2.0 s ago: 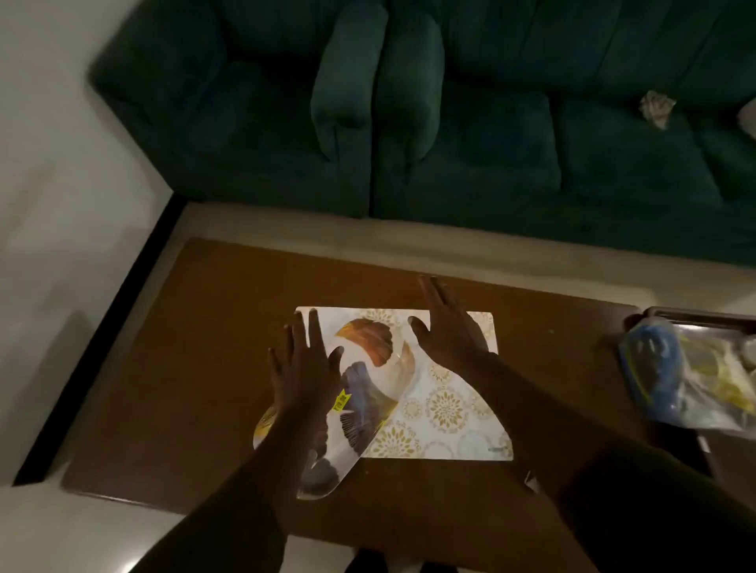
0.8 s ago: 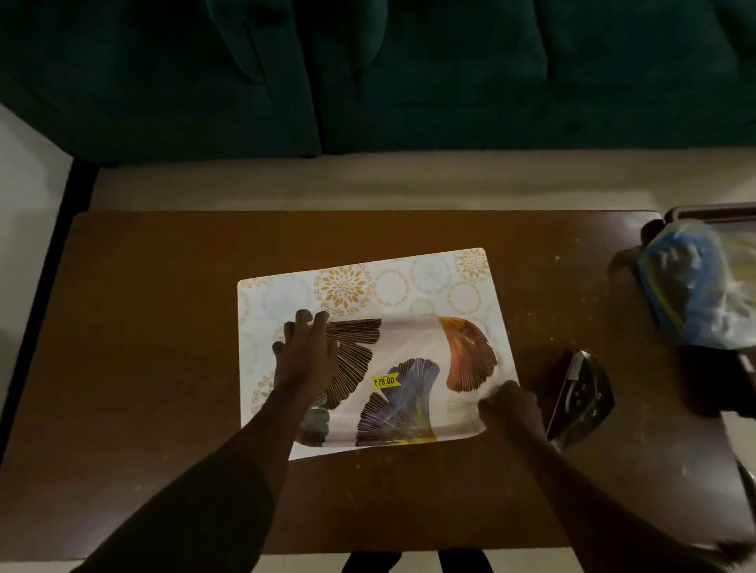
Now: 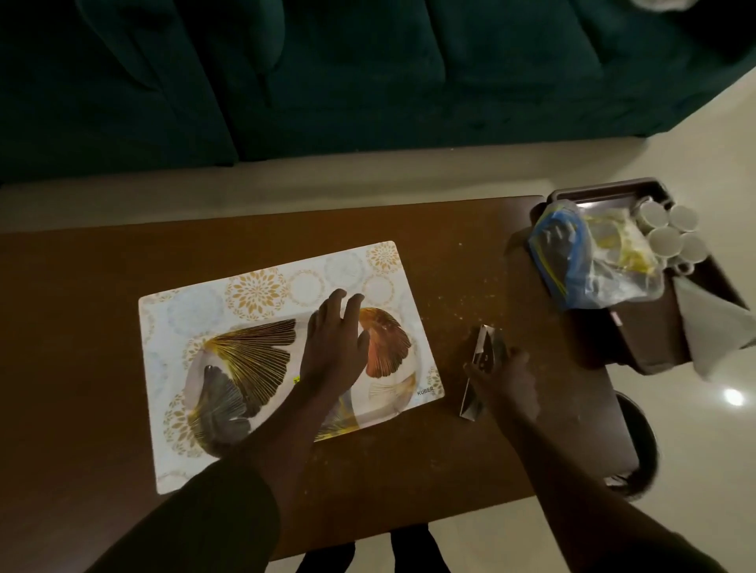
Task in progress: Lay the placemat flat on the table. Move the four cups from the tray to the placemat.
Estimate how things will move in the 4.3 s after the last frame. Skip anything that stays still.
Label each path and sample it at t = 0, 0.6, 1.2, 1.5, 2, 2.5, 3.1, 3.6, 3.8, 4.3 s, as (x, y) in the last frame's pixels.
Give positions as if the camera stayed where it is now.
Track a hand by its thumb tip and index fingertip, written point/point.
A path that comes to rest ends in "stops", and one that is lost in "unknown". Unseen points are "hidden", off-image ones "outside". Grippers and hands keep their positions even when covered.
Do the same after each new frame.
metal napkin holder: (484, 371) (438, 338) stops
white cup: (665, 243) (665, 243) (665, 243) (665, 243) (665, 243) (671, 242) (686, 240) (542, 219) (421, 234) (276, 370)
white cup: (692, 249) (692, 249) (692, 249) (692, 249) (692, 249) (697, 247) (719, 243) (595, 195) (479, 205) (333, 353)
left hand: (366, 331)/(358, 298) (352, 343)/(343, 311) (380, 318)/(368, 286) (470, 285)/(455, 253) (638, 269)/(634, 240) (682, 259)/(671, 221) (699, 248)/(681, 223) (556, 233)/(533, 195) (438, 248)/(409, 213) (302, 375)/(260, 355)
right hand: (465, 364)/(509, 354) (446, 354)/(455, 324) (486, 288)/(507, 279) (564, 292)/(580, 274) (741, 265)/(747, 259) (687, 260)/(711, 231) (698, 250)/(727, 238) (576, 219)/(601, 189) (464, 231)/(483, 189) (352, 366)/(320, 331)

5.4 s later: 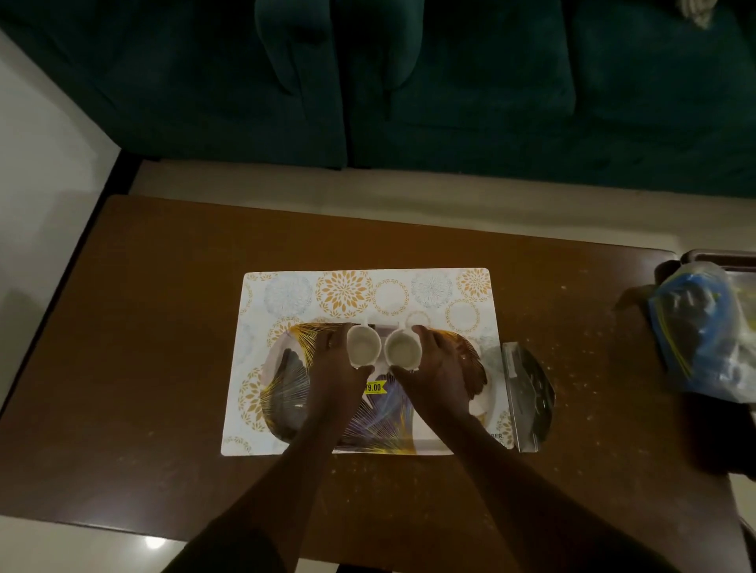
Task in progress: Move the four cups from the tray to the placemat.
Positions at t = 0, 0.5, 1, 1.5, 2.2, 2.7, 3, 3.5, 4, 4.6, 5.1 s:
white cup: outside outside outside outside outside (635, 287) (519, 298) (350, 414) (350, 410) (350, 404) (357, 391)
white cup: outside outside outside outside outside (694, 251) (572, 275) (413, 409) (411, 413) (426, 403) (400, 389)
left hand: (377, 368)/(355, 328) (387, 372)/(344, 315) (597, 269)/(561, 221) outside outside (680, 300)/(639, 260) (552, 311)/(517, 267) (380, 424)/(343, 396) (371, 421)/(333, 382) (366, 429)/(337, 390) (372, 407)/(345, 378)
right hand: (388, 366)/(412, 328) (389, 361)/(423, 313) (701, 267)/(720, 244) outside outside (697, 277)/(714, 234) (569, 304)/(583, 251) (419, 442)/(404, 387) (402, 448)/(413, 387) (405, 423)/(445, 369) (381, 407)/(407, 370)

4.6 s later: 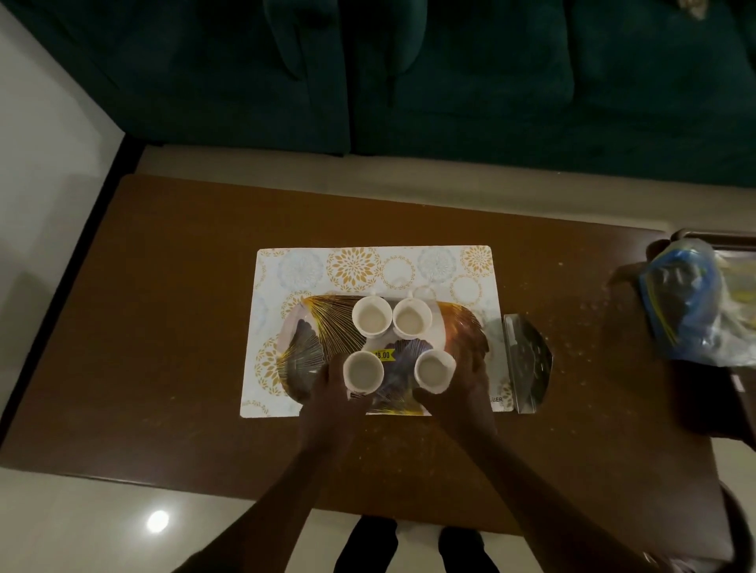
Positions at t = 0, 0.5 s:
white cup: (433, 371) (409, 358)
left hand: (378, 393)/(351, 358) (384, 373)/(358, 348)
right hand: (415, 388)/(452, 339) (392, 373)/(416, 340)

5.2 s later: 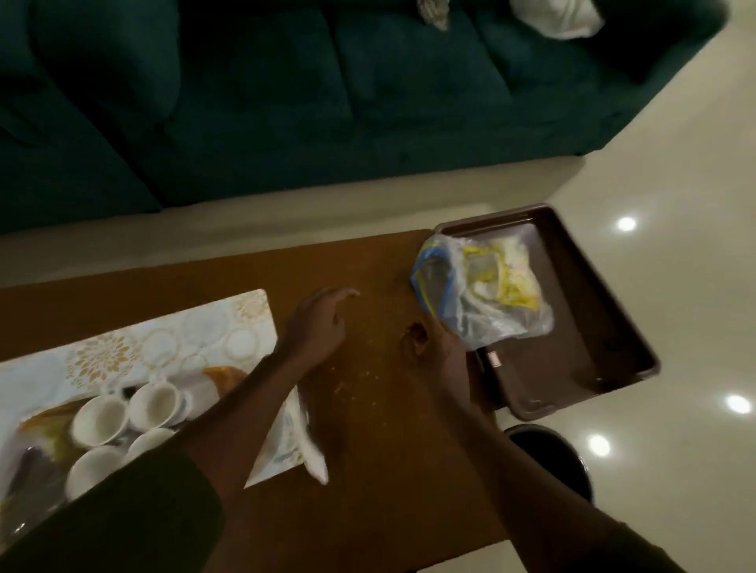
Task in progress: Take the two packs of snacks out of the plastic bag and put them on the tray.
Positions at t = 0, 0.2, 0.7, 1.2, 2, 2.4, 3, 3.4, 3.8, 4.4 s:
clear zip bag with blue seal: (481, 287) (481, 287) (492, 292) (469, 299) (395, 379) (413, 370) (450, 345) (427, 324) (422, 318) (436, 313)
yellow soya chunks pack: (501, 275) (501, 275) (501, 275) (468, 303) (390, 368) (392, 350) (460, 292) (526, 248) (533, 323) (524, 321)
left hand: (338, 314)/(360, 287) (411, 297)/(415, 270) (456, 315)/(464, 310) (461, 269)/(422, 271) (379, 293)/(384, 300) (391, 301)/(386, 312) (404, 260)/(405, 277) (396, 267)/(393, 282) (411, 257)/(393, 239) (435, 249)/(415, 230)
right hand: (410, 338)/(411, 335) (500, 301)/(499, 290) (458, 288)/(477, 276) (538, 230)/(528, 236) (394, 337)/(389, 347) (381, 353)/(401, 336) (522, 278)/(498, 266) (572, 258)/(556, 232) (564, 303)/(553, 297) (536, 309)/(542, 309)

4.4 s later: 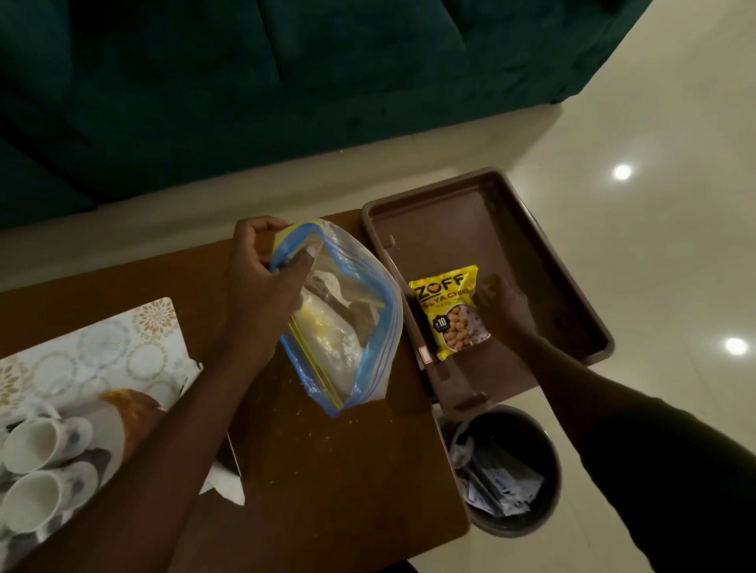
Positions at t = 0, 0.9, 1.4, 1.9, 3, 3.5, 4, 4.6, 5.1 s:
clear zip bag with blue seal: (338, 315) (305, 344) (311, 334) (311, 372) (389, 361) (380, 365) (331, 406) (344, 408) (382, 400)
yellow soya chunks pack: (325, 334) (309, 341) (296, 333) (324, 226) (520, 299) stops
left hand: (310, 246)/(283, 225) (276, 285)/(257, 244) (250, 268)/(230, 250) (231, 294)/(217, 270) (335, 288)/(331, 261) (320, 296)/(312, 270) (254, 301)/(250, 301) (302, 413)/(271, 358) (332, 450)/(353, 346)
right hand: (475, 292)/(484, 290) (276, 339)/(295, 306) (307, 320)/(314, 330) (362, 217)/(338, 221) (529, 297)/(540, 268) (504, 284)/(511, 270) (366, 376)/(376, 371) (416, 366)/(462, 332) (411, 410)/(442, 336)

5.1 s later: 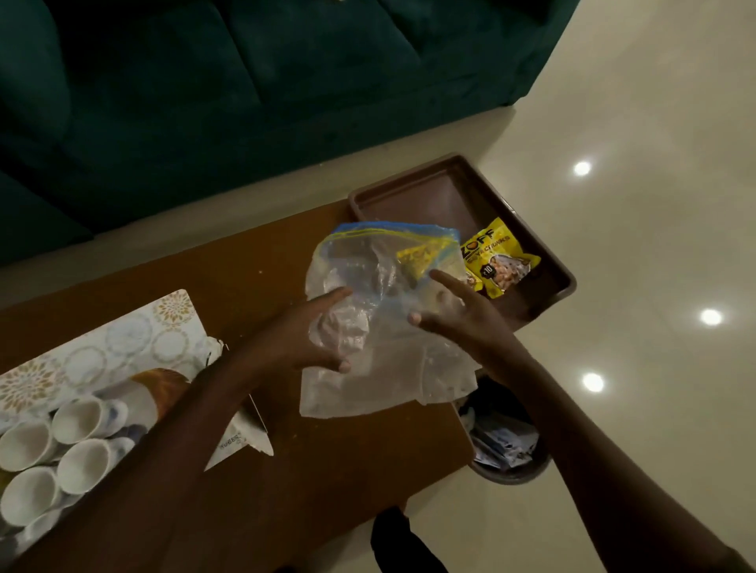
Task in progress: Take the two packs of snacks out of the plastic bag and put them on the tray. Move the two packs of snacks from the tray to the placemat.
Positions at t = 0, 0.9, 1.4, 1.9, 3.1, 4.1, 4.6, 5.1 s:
clear zip bag with blue seal: (385, 321) (400, 327) (419, 362) (534, 384) (514, 397) stops
yellow soya chunks pack: (435, 269) (435, 269) (435, 269) (435, 269) (435, 269) (443, 266) (450, 272) (341, 229)
yellow soya chunks pack: (500, 258) (500, 258) (500, 258) (500, 258) (500, 258) (492, 256) (517, 267) (428, 212)
left hand: (349, 369)/(356, 288) (358, 333)/(347, 333) (410, 352)/(432, 365) (482, 340)/(481, 361) (459, 328)/(453, 329) (450, 253)/(407, 270) (448, 269)/(427, 259) (331, 223)/(322, 217)
right hand: (409, 320)/(428, 272) (464, 304)/(455, 283) (400, 386)/(424, 336) (540, 393)/(563, 369) (561, 360)/(559, 349) (490, 257)/(517, 239) (518, 258)/(526, 242) (427, 206)/(438, 185)

